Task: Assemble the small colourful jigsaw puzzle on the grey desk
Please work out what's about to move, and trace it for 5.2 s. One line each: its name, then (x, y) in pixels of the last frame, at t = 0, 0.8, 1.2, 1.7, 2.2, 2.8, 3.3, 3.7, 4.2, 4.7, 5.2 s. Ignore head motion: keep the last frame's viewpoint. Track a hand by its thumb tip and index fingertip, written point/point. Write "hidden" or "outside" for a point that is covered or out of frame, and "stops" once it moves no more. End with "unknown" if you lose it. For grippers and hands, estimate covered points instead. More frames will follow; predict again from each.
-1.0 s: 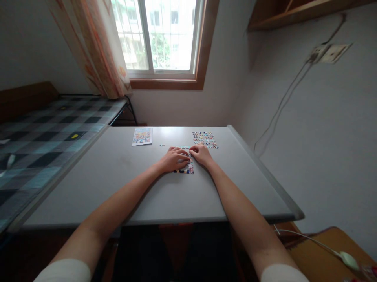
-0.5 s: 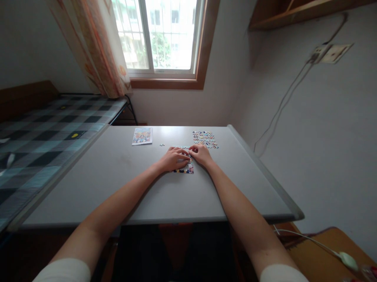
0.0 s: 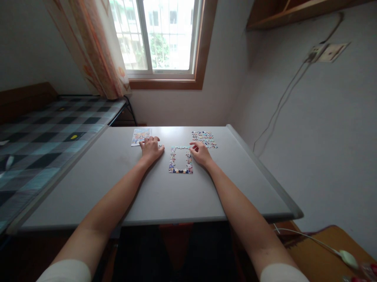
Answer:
small pale jigsaw piece: (161, 145) (167, 144) (182, 148) (190, 147) stops
left hand: (162, 145)/(159, 142) (166, 145)/(166, 145) (179, 149)/(181, 150) (187, 161)/(189, 155) (189, 165)/(191, 154) unknown
right hand: (191, 149)/(189, 145) (191, 148)/(189, 144) (185, 149)/(182, 147) (192, 147)/(190, 147) (191, 148)/(189, 148) (190, 149)/(188, 149) (190, 150)/(188, 150) (191, 150)/(188, 150) (191, 150)/(188, 150) (191, 149)/(189, 149) (192, 149)/(187, 147)

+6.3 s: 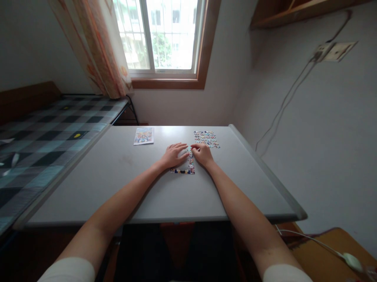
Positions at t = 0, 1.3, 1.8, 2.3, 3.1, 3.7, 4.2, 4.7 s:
partly assembled jigsaw border: (183, 160) (183, 155) (182, 154) (182, 153) (182, 152) (182, 152) (178, 150) (177, 148)
left hand: (188, 154)/(189, 147) (176, 149)/(177, 148) (175, 148)/(176, 146) (174, 148)/(176, 146) (175, 148)/(177, 143) (176, 149)/(178, 145) (171, 147)/(172, 144) (171, 144)/(171, 141)
right hand: (194, 149)/(189, 148) (189, 151)/(187, 149) (188, 152)/(186, 151) (189, 152)/(187, 151) (189, 152)/(188, 152) (190, 153)/(189, 153) (212, 135)/(208, 136) (228, 137)/(224, 136)

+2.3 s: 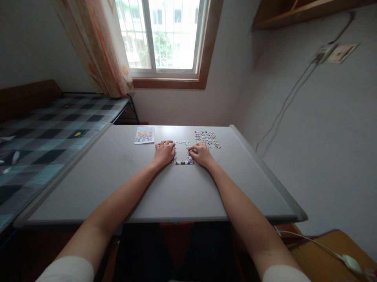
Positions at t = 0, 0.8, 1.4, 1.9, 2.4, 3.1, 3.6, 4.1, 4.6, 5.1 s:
left hand: (174, 148)/(177, 146) (176, 147)/(177, 143) (176, 149)/(179, 145) (171, 146)/(173, 144) (171, 143)/(171, 141) (173, 155)/(175, 151) (177, 161)/(179, 159) (171, 154)/(173, 151) (169, 154)/(169, 151) (168, 154)/(169, 152)
right hand: (190, 152)/(188, 151) (190, 151)/(189, 151) (190, 153)/(189, 153) (212, 135)/(209, 136) (228, 137)/(224, 136) (222, 141)/(219, 140) (221, 141)/(218, 140) (224, 140)/(221, 139) (222, 140)/(219, 139) (216, 143)/(212, 141)

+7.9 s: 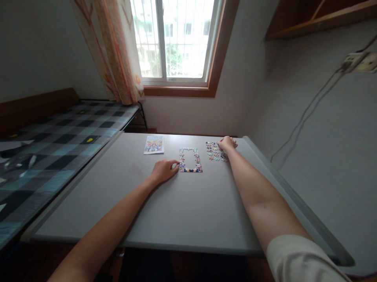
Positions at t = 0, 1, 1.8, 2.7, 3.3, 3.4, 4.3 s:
dark blue and white jigsaw piece: hidden (216, 137) (189, 158) (185, 166) stops

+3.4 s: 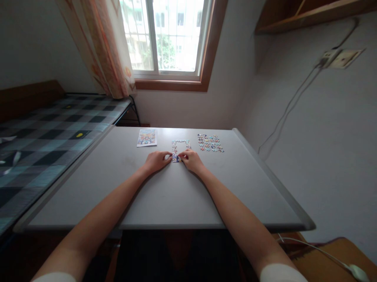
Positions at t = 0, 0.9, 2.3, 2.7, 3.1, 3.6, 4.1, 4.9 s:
left hand: (171, 158)/(171, 156) (170, 159)/(176, 158) (171, 158)/(174, 156) (171, 158)/(174, 158) (170, 157)/(174, 155) (173, 159)/(174, 158) (175, 161)/(176, 159) (176, 165)/(179, 163)

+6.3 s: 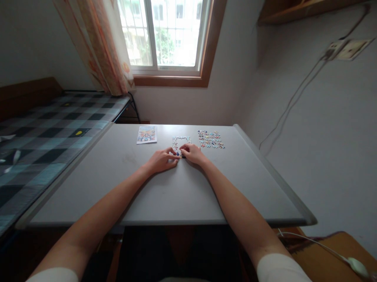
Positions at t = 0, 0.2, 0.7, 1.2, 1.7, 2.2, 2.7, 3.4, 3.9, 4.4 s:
dark blue and white jigsaw piece: (177, 154) (178, 153) (177, 153) (181, 148) (185, 149) (186, 151) (186, 155) stops
right hand: (181, 150)/(179, 151) (179, 153)/(177, 153) (179, 154)/(177, 154) (182, 149)/(180, 148) (184, 148)/(184, 145) (186, 151)/(184, 151) (187, 154)/(183, 155) (188, 153)/(187, 153) (190, 149)/(191, 149) (189, 150)/(194, 151)

